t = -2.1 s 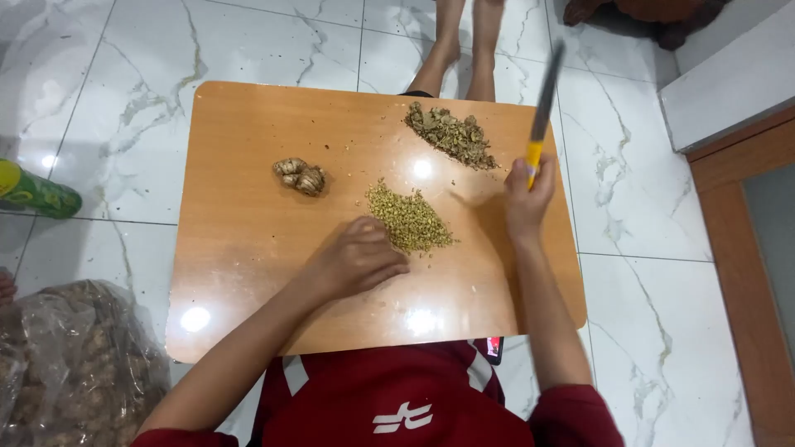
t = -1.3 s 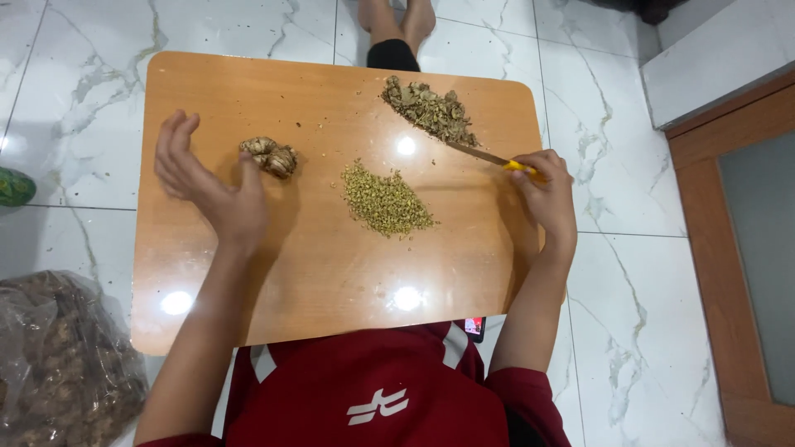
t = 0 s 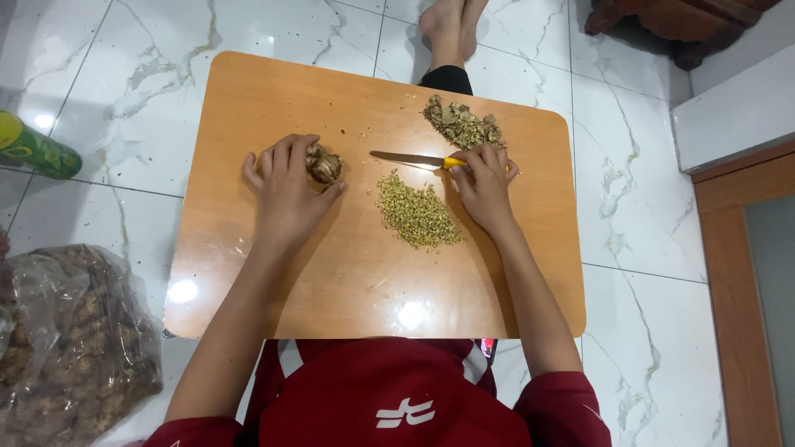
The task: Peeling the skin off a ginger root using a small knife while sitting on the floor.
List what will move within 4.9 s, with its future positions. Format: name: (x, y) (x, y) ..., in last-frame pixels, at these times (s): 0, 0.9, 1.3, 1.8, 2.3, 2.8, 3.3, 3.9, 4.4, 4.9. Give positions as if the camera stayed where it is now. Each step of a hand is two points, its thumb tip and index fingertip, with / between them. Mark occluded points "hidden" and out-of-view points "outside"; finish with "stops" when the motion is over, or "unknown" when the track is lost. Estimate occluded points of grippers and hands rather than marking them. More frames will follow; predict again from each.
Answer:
yellow-handled knife: (432, 161) (455, 173) (450, 186) (482, 169) (602, 144) (493, 143) (462, 157) (468, 163) (489, 158) (482, 157)
knobby ginger root: (318, 163) (323, 165) (330, 170) (328, 167) (358, 165) (426, 175) (425, 186) (427, 197) (434, 192) (443, 185)
left hand: (341, 186)/(318, 139) (342, 182)/(323, 145) (343, 190)/(331, 149) (406, 181)/(431, 148) (362, 192)/(362, 145) (443, 199)/(421, 156) (440, 216)/(426, 160) (444, 227)/(426, 190) (423, 228)/(437, 171) (428, 185)/(436, 162)
right hand: (453, 167)/(451, 160) (476, 174)/(477, 170) (457, 180)/(475, 179) (491, 162)/(503, 171) (589, 159)/(562, 156) (462, 167)/(460, 159) (437, 183)/(442, 173) (433, 194)/(447, 180) (450, 192)/(460, 176) (432, 180)/(452, 166)

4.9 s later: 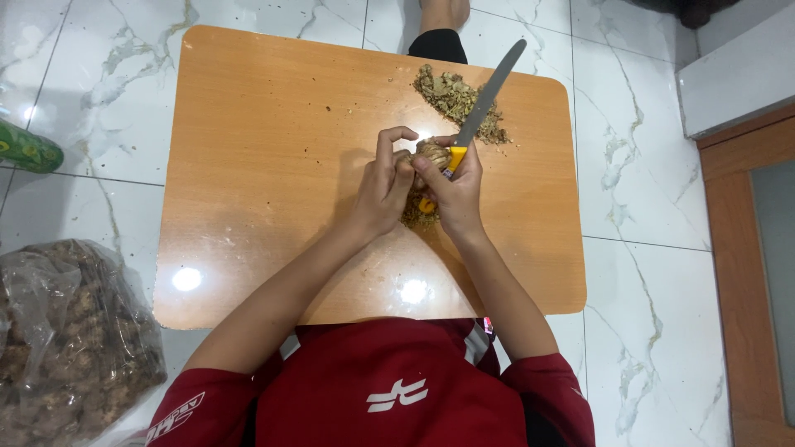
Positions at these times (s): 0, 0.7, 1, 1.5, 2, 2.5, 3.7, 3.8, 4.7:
yellow-handled knife: (470, 128) (476, 132) (478, 127) (482, 134) (482, 142) (496, 123) (449, 139) (449, 141) (405, 160)
knobby ginger root: (427, 160) (435, 173) (436, 174) (438, 178) (435, 178) (434, 167) (379, 119) (373, 123) (372, 121)
left hand: (409, 161)/(420, 135) (412, 157)/(423, 148) (417, 160)/(431, 152) (423, 159)/(442, 133) (423, 155)/(446, 133) (447, 197)/(435, 143) (362, 122)/(373, 81) (357, 115)/(363, 81) (383, 137)/(378, 106)
right hand: (417, 155)/(439, 139) (422, 180)/(451, 160) (424, 183)/(451, 160) (427, 195)/(456, 164) (420, 194)/(453, 165) (446, 172)/(455, 137) (419, 179)/(413, 140) (422, 175)/(412, 143) (419, 186)/(419, 129)

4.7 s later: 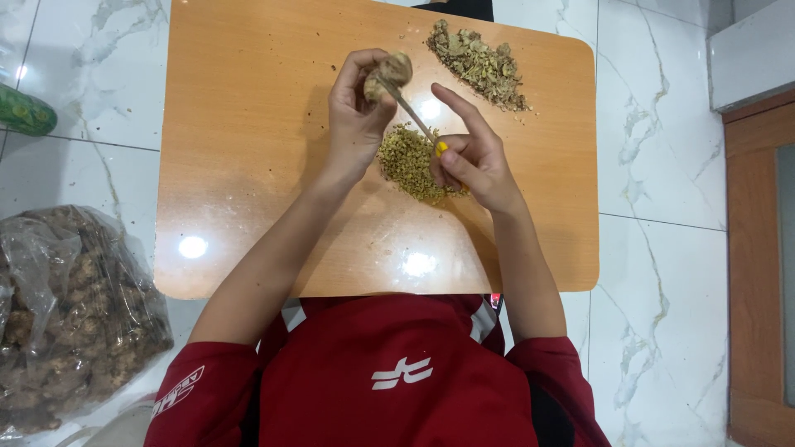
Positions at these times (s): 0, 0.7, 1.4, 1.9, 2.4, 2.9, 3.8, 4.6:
yellow-handled knife: (421, 124) (427, 137) (478, 120) (437, 157) (458, 158) (489, 127) (520, 90) (491, 93)
knobby ginger root: (388, 77) (405, 110) (430, 144) (428, 159) (432, 163) (450, 168) (475, 117) (448, 118)
small ginger chunk: hidden hidden hidden hidden hidden (402, 173) (335, 60) (343, 86)
left hand: (399, 96)/(394, 60) (441, 147)/(422, 94) (448, 195)/(428, 51) (419, 96)/(429, 138) (436, 118)/(427, 152) (427, 129)/(446, 139) (335, 61)/(326, 20) (451, 142)/(452, 104)
right hand: (436, 154)/(437, 89) (443, 155)/(434, 93) (433, 175)/(439, 120) (408, 172)/(433, 140) (415, 178)/(430, 152) (430, 181)/(425, 161) (472, 127)/(465, 100) (444, 139)/(467, 69)

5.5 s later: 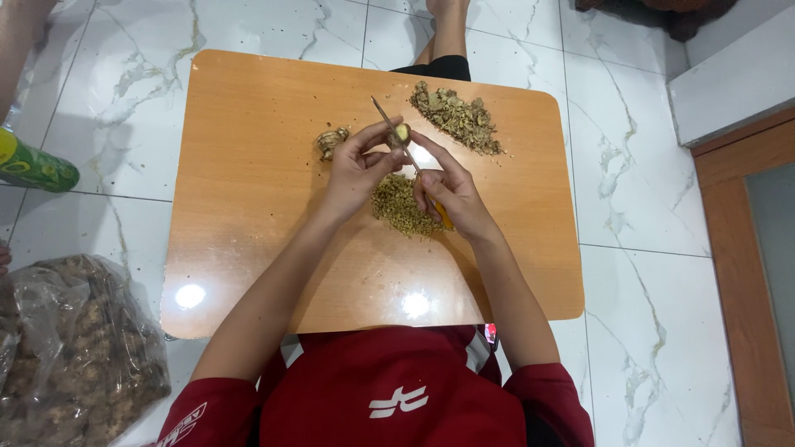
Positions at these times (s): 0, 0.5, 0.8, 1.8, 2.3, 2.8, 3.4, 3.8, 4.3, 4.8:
yellow-handled knife: (411, 163) (423, 156) (419, 151) (406, 155) (407, 154) (406, 152) (406, 150) (407, 151) (453, 139) (470, 133)
left hand: (401, 150)/(397, 116) (408, 156)/(391, 115) (403, 151)/(397, 120) (391, 140)/(392, 114) (396, 141)/(402, 114) (398, 145)/(402, 112) (400, 149)/(391, 104) (388, 143)/(380, 102) (389, 144)/(383, 106) (387, 142)/(390, 117)
right hand: (423, 175)/(414, 133) (431, 167)/(421, 131) (430, 167)/(420, 133) (421, 173)/(410, 142) (421, 172)/(412, 155) (419, 169)/(414, 158) (420, 170)/(416, 148) (422, 172)/(412, 148) (461, 135)/(443, 111) (475, 134)/(464, 116)

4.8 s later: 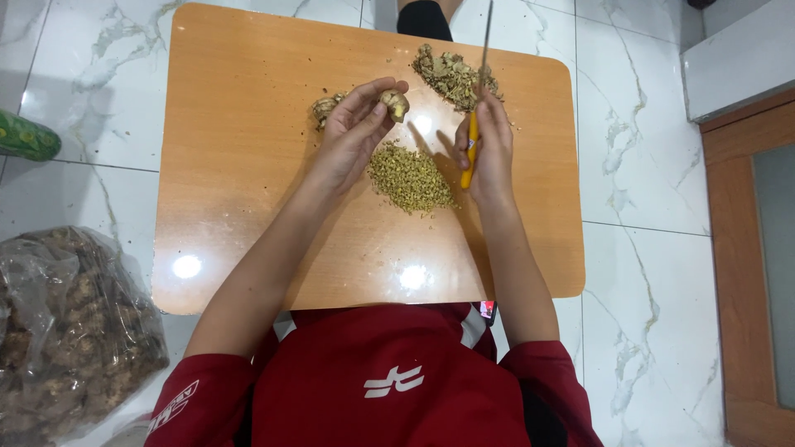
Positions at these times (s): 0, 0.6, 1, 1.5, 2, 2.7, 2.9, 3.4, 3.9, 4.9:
yellow-handled knife: (477, 102) (420, 119) (431, 108) (402, 125) (399, 128) (401, 130) (399, 129) (396, 125) (399, 124) (394, 137)
left hand: (387, 110)/(391, 82) (383, 113)/(379, 74) (380, 113)/(388, 76) (388, 112)/(388, 75) (393, 126)/(390, 85) (392, 129)/(387, 93) (393, 129)/(387, 89) (398, 130)/(391, 85) (394, 132)/(389, 82) (379, 109)/(382, 84)
right hand: (483, 103)/(472, 83) (425, 137)/(423, 105) (435, 131)/(432, 104) (411, 148)/(412, 110) (411, 153)/(410, 112) (409, 154)/(410, 116) (411, 154)/(405, 120) (413, 155)/(407, 123) (410, 154)/(406, 122) (406, 156)/(409, 108)

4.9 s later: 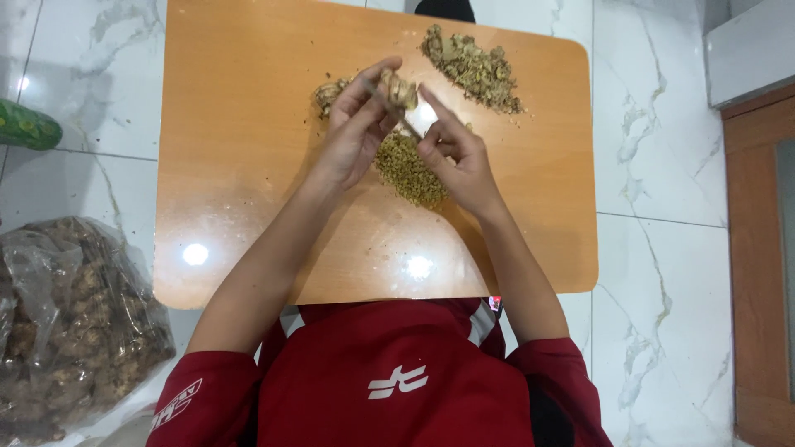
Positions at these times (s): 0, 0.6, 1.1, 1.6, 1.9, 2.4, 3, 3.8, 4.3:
left hand: (389, 92)/(392, 64) (381, 75)/(397, 56) (378, 76)/(396, 61) (383, 76)/(401, 66) (391, 82)/(407, 68) (391, 82)/(405, 73) (393, 83)/(406, 71) (390, 78)/(409, 65) (390, 74)/(407, 66)

